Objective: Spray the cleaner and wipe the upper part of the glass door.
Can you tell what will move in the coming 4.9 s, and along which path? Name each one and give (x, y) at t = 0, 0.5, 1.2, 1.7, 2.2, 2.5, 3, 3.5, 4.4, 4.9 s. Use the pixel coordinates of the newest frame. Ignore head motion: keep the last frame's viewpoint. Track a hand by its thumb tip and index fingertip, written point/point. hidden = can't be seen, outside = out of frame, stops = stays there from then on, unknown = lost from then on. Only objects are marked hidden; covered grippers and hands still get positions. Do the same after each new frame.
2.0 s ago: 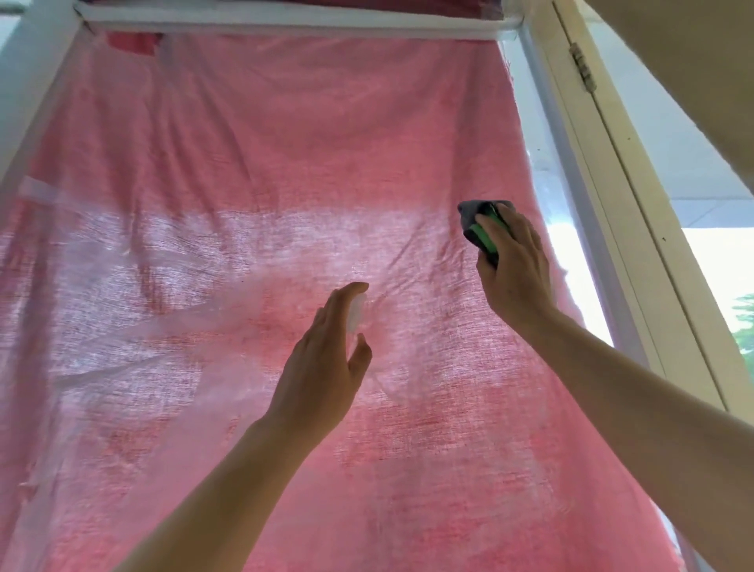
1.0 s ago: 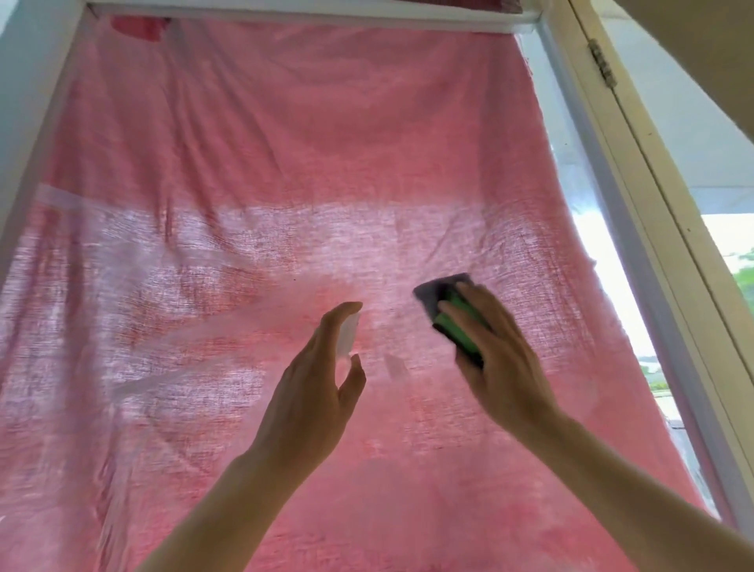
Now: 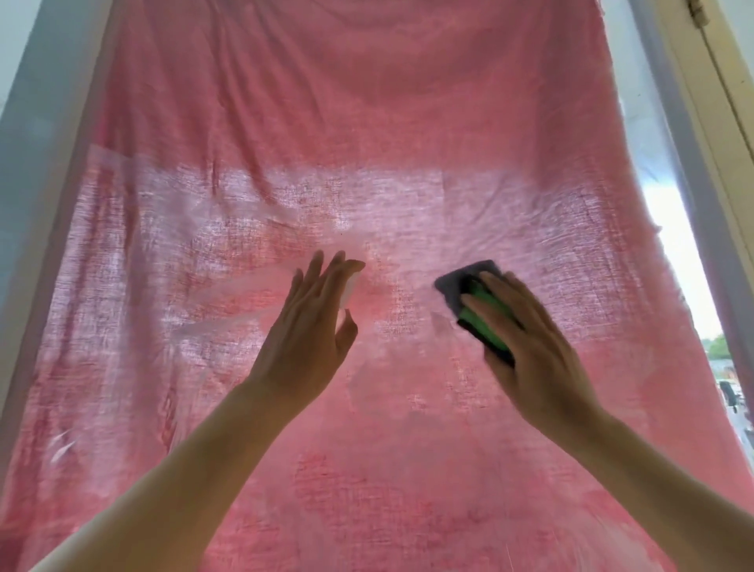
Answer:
small clear spray bottle: (345, 296) (335, 318) (334, 318) (290, 339) (280, 320) (253, 306) (224, 317) (207, 291) (161, 304) (141, 290)
green sponge with gray cloth: (475, 303) (435, 207) (503, 246) (363, 291) (439, 240) (391, 169) (306, 300) (354, 178) (275, 278) (280, 168)
left hand: (349, 312)/(362, 262) (348, 336)/(358, 283) (346, 338)/(355, 281) (300, 359)/(308, 303) (295, 337)/(301, 281) (278, 327)/(271, 268) (251, 342)/(243, 279) (234, 314)/(224, 255) (185, 327)/(178, 267) (172, 310)/(160, 249)
right hand: (485, 347)/(474, 291) (438, 242)/(432, 196) (503, 282)/(502, 236) (369, 342)/(355, 284) (445, 280)/(439, 228) (393, 201)/(391, 155) (319, 352)/(289, 295) (358, 209)/(354, 162) (293, 322)/(262, 270) (284, 203)/(280, 155)

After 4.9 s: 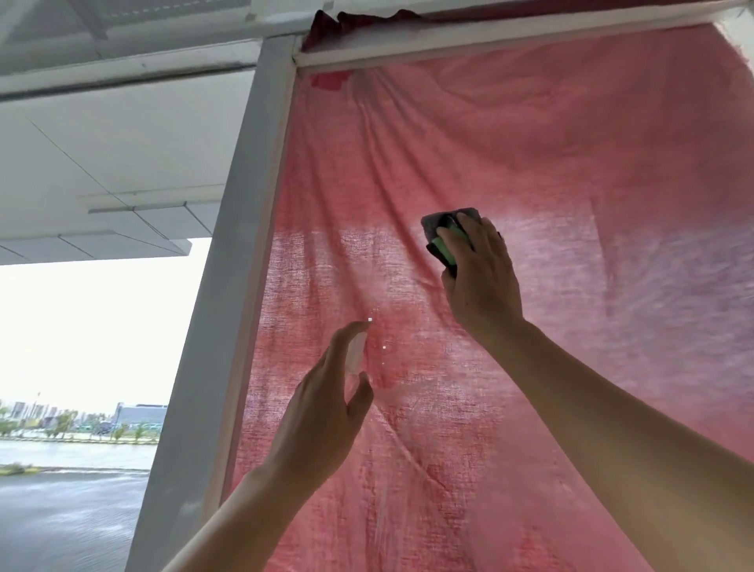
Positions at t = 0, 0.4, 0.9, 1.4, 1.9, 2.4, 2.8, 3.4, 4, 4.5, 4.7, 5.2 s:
small clear spray bottle: (353, 357) (346, 368) (300, 293) (278, 326) (265, 383) (279, 372) (286, 367) (278, 370) (264, 374) (263, 394) (267, 398) (252, 405)
green sponge with gray cloth: (448, 237) (409, 353) (463, 365) (469, 361) (387, 262) (392, 376) (414, 255) (331, 339) (382, 280) (332, 396) (373, 433) (340, 322)
left hand: (375, 376)/(372, 319) (370, 388)/(363, 332) (316, 312)/(306, 256) (300, 347)/(287, 287) (289, 400)/(280, 347) (298, 389)/(291, 339) (304, 385)/(298, 334) (296, 384)/(294, 333) (281, 390)/(278, 340) (283, 409)/(279, 358) (285, 413)/(281, 364) (274, 423)/(267, 368)
right hand: (450, 269)/(447, 226) (424, 406)/(401, 353) (477, 421)/(452, 360) (482, 414)/(462, 350) (392, 296)/(386, 253) (401, 423)/(380, 370) (418, 287)/(412, 244) (340, 379)/(319, 333) (388, 315)/(382, 272) (339, 451)/(320, 392) (382, 490)/(358, 425) (346, 365)/(335, 316)

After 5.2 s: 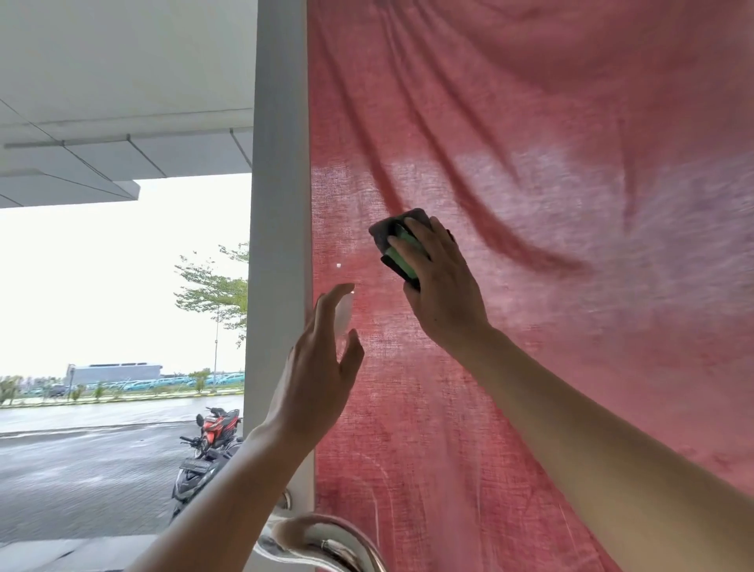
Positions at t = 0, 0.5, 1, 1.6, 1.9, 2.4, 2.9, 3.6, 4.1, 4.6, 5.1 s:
small clear spray bottle: (343, 317) (343, 328) (343, 331) (274, 353) (275, 356) (285, 357) (304, 343) (333, 331) (376, 320) (396, 313) (449, 313)
green sponge with gray cloth: (402, 243) (396, 341) (426, 272) (361, 380) (390, 313) (337, 310) (469, 322) (381, 326) (491, 308) (444, 209) (512, 314)
left hand: (362, 333)/(356, 283) (361, 340)/(355, 295) (361, 346)/(356, 297) (294, 370)/(285, 319) (296, 374)/(286, 323) (305, 374)/(296, 319) (322, 359)/(320, 308) (349, 347)/(349, 297) (390, 333)/(390, 288) (413, 329)/(409, 278) (462, 331)/(464, 283)
right hand: (409, 283)/(397, 237) (406, 387)/(382, 336) (434, 311)/(419, 263) (378, 430)/(346, 376) (406, 357)/(383, 307) (343, 355)/(323, 304) (480, 369)/(458, 315) (385, 371)/(362, 321) (501, 354)/(480, 302) (452, 241)/(439, 197) (522, 358)/(502, 307)

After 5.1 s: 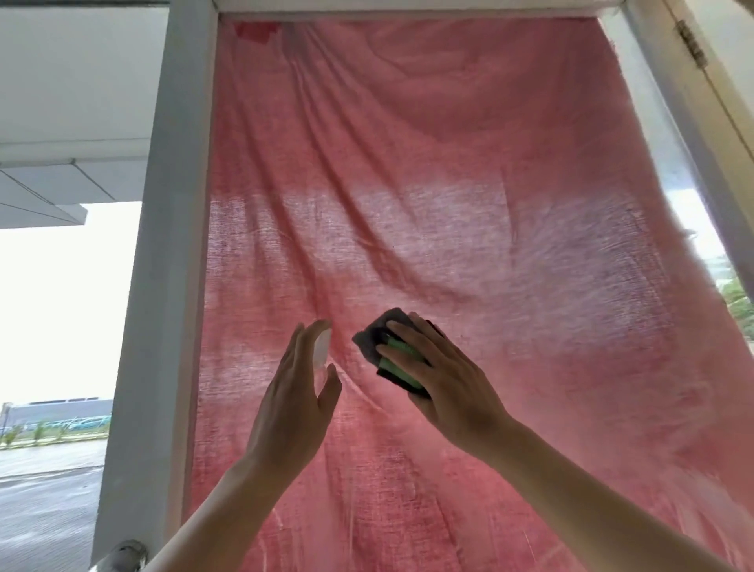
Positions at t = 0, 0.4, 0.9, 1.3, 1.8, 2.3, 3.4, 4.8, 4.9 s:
small clear spray bottle: (320, 351) (328, 343) (346, 339) (370, 341) (381, 331) (386, 331) (428, 329) (463, 328) (475, 328)
green sponge with gray cloth: (394, 348) (426, 233) (377, 258) (456, 339) (450, 217) (421, 288) (458, 226) (495, 275) (503, 308)
left hand: (336, 368)/(334, 322) (345, 358)/(342, 313) (363, 355)/(361, 309) (385, 358)/(383, 313) (397, 346)/(397, 302) (402, 346)/(397, 301) (443, 344)/(444, 301) (478, 344)/(483, 299) (487, 344)/(500, 300)
right hand: (405, 390)/(381, 342) (432, 261)/(424, 219) (388, 290)/(367, 252) (468, 380)/(447, 332) (454, 245)/(447, 208) (431, 322)/(413, 281) (468, 254)/(449, 221) (506, 308)/(487, 268) (516, 344)/(494, 303)

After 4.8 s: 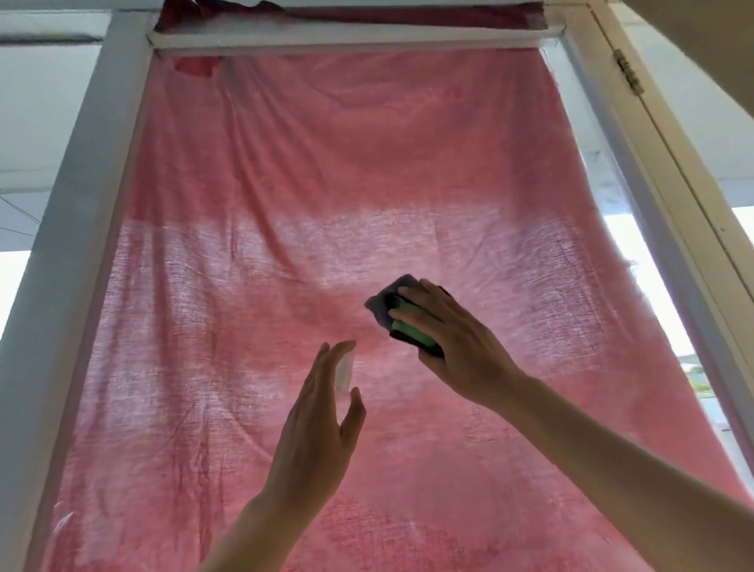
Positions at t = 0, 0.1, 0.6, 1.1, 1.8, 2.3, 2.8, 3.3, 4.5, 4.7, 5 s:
small clear spray bottle: (343, 375) (355, 375) (391, 373) (397, 372) (426, 368) (451, 365) (488, 367) (511, 368) (549, 367) (549, 356) (558, 341)
green sponge with gray cloth: (404, 313) (411, 349) (468, 314) (450, 224) (489, 403) (512, 239) (518, 314) (542, 330) (589, 389) (582, 346) (593, 250)
left hand: (364, 392)/(362, 344) (376, 392)/(377, 346) (410, 391)/(409, 344) (415, 389)/(414, 342) (444, 386)/(442, 340) (468, 384)/(467, 337) (504, 385)/(501, 337) (526, 386)/(525, 336) (567, 386)/(563, 333) (564, 373)/(565, 325) (571, 356)/(573, 307)
right hand: (418, 348)/(394, 305) (425, 388)/(398, 344) (483, 352)/(461, 306) (460, 251)/(446, 217) (503, 443)/(476, 400) (528, 268)/(510, 233) (536, 348)/(512, 308) (562, 363)/(536, 323) (607, 421)/(572, 384) (601, 375)/(572, 337) (609, 281)/(591, 246)

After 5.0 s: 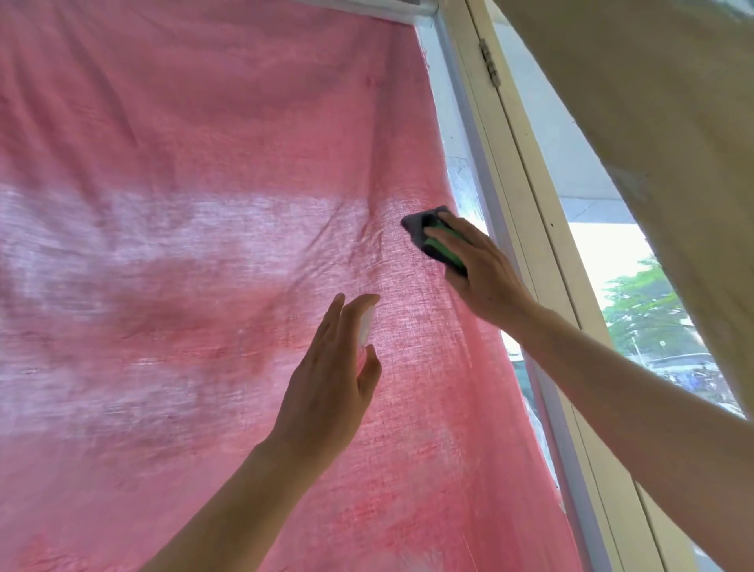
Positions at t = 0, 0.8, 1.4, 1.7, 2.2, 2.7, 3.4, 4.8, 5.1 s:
small clear spray bottle: (364, 330) (382, 389) (384, 491) (386, 463) (390, 457) (336, 555) outside outside outside
green sponge with gray cloth: (434, 236) (473, 400) (497, 569) (493, 378) (480, 317) outside outside outside outside
left hand: (378, 348)/(381, 292) (397, 407)/(401, 349) (402, 512)/(412, 446) (405, 486)/(414, 423) (404, 481)/(416, 420) outside/(355, 507) outside outside outside
right hand: (448, 269)/(431, 231) (484, 436)/(465, 388) outside/(479, 553) (506, 417)/(488, 366) (490, 351)/(479, 307) outside outside outside outside

